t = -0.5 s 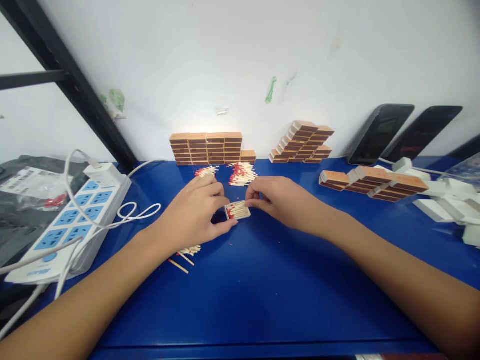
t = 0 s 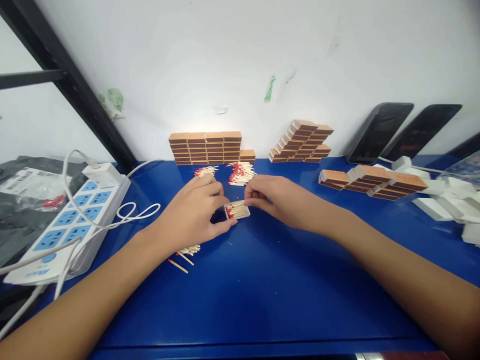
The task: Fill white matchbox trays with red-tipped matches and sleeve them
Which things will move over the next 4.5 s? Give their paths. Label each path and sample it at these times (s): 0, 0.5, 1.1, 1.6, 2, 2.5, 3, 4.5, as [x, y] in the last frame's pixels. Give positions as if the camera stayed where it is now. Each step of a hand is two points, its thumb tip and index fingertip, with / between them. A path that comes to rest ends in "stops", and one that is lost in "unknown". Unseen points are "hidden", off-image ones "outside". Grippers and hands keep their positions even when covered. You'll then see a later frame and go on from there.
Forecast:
red-tipped match: hidden hidden hidden [235, 185] [236, 189] [234, 201] hidden hidden
right hand: [246, 201]/[253, 206] [245, 203]/[249, 206] [243, 200]/[245, 202] [241, 186]/[240, 187] [244, 187]/[244, 191] [247, 197]/[247, 202] [247, 186]/[248, 188] [244, 205]/[241, 207]

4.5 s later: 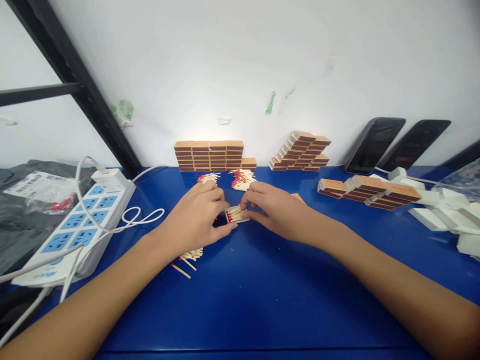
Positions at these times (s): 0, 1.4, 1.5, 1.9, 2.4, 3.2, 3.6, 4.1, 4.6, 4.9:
white matchbox tray: [237, 214] [240, 223] stops
left hand: [236, 224]/[229, 214] [240, 231]/[233, 223] stops
right hand: [246, 212]/[243, 214] [242, 221]/[248, 224] [244, 220]/[247, 222] [244, 220]/[247, 225] [247, 216]/[244, 223] [248, 216]/[251, 222] [249, 217]/[254, 224] [245, 194]/[245, 194] stops

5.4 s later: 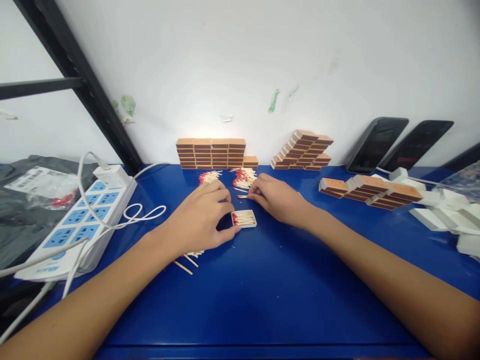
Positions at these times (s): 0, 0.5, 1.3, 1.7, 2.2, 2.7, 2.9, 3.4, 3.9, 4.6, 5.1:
red-tipped match: [243, 197] [239, 210] hidden hidden hidden hidden hidden hidden hidden hidden hidden
red-tipped match: hidden hidden hidden hidden [240, 193] [238, 196] [242, 195] [242, 196] [239, 211] hidden hidden
right hand: [251, 194]/[252, 197] [251, 206]/[250, 211] [248, 196]/[246, 196] [247, 192]/[245, 192] [251, 192]/[251, 195] [248, 194]/[247, 197] [250, 195]/[251, 197] [252, 194]/[252, 198] [250, 207]/[249, 212] [251, 204]/[251, 207] [287, 206]/[308, 207]

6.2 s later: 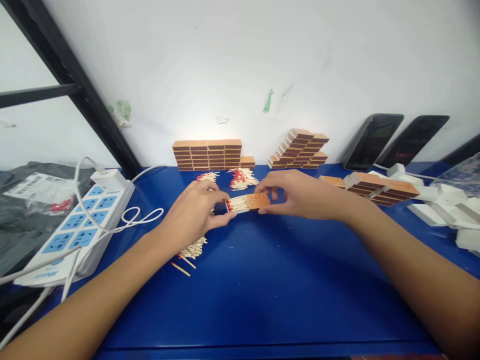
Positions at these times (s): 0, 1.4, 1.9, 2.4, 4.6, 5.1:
white matchbox tray: [238, 205] [325, 162] hidden hidden hidden hidden
orange matchbox sleeve: [258, 201] [338, 161] [330, 154] hidden hidden hidden
tall stack of orange matchboxes: [294, 143] [294, 143] [294, 143] [289, 143] [298, 225] [298, 225]
small stack of orange matchboxes: hidden hidden hidden hidden [295, 158] [254, 153]
left hand: [234, 214]/[230, 202] [243, 216]/[237, 197] [242, 216]/[236, 200] [241, 214]/[235, 200] [239, 216]/[235, 209] [240, 218]/[233, 212]
right hand: [258, 210]/[258, 199] [340, 164]/[341, 163] [326, 153]/[331, 150] [281, 154]/[292, 128] [287, 173]/[295, 163] [252, 164]/[252, 154]

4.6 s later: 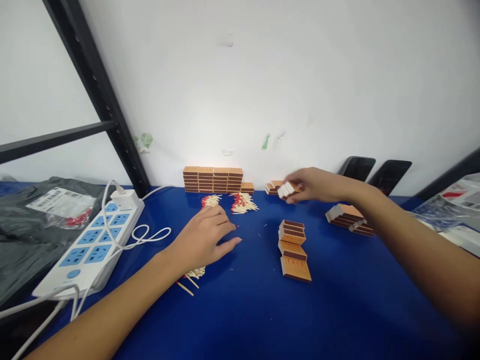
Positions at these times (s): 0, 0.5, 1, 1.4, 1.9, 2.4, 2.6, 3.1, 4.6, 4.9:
small stack of orange matchboxes: [289, 189] [254, 181] [262, 185] [264, 182] [250, 181] stops
orange matchbox: hidden hidden hidden hidden hidden hidden hidden [331, 211] [342, 205] [295, 178]
right hand: [283, 201]/[290, 193] [252, 190]/[252, 181] [251, 185]/[259, 191] [253, 187]/[260, 189] [251, 189]/[249, 179] [251, 185]/[252, 178] [248, 184]/[252, 180] [248, 185]/[256, 176] [336, 207]/[343, 200] [287, 189]/[288, 179]

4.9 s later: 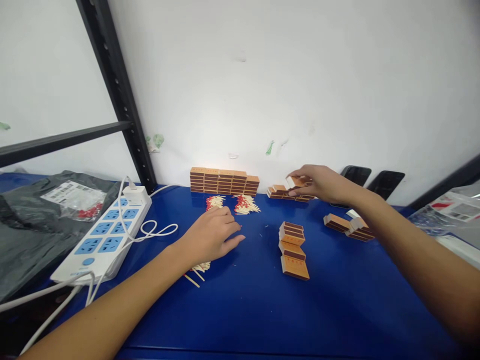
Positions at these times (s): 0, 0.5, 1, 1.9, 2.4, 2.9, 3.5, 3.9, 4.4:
orange matchbox: [298, 182] [265, 192] stops
orange matchbox: [336, 221] [336, 221] [336, 221] [336, 221] [336, 221] [298, 202] [267, 186] stops
right hand: [289, 193]/[290, 183] [262, 198]/[263, 189] [260, 198]/[261, 188] [260, 195]/[263, 190] [307, 203]/[309, 199] unknown

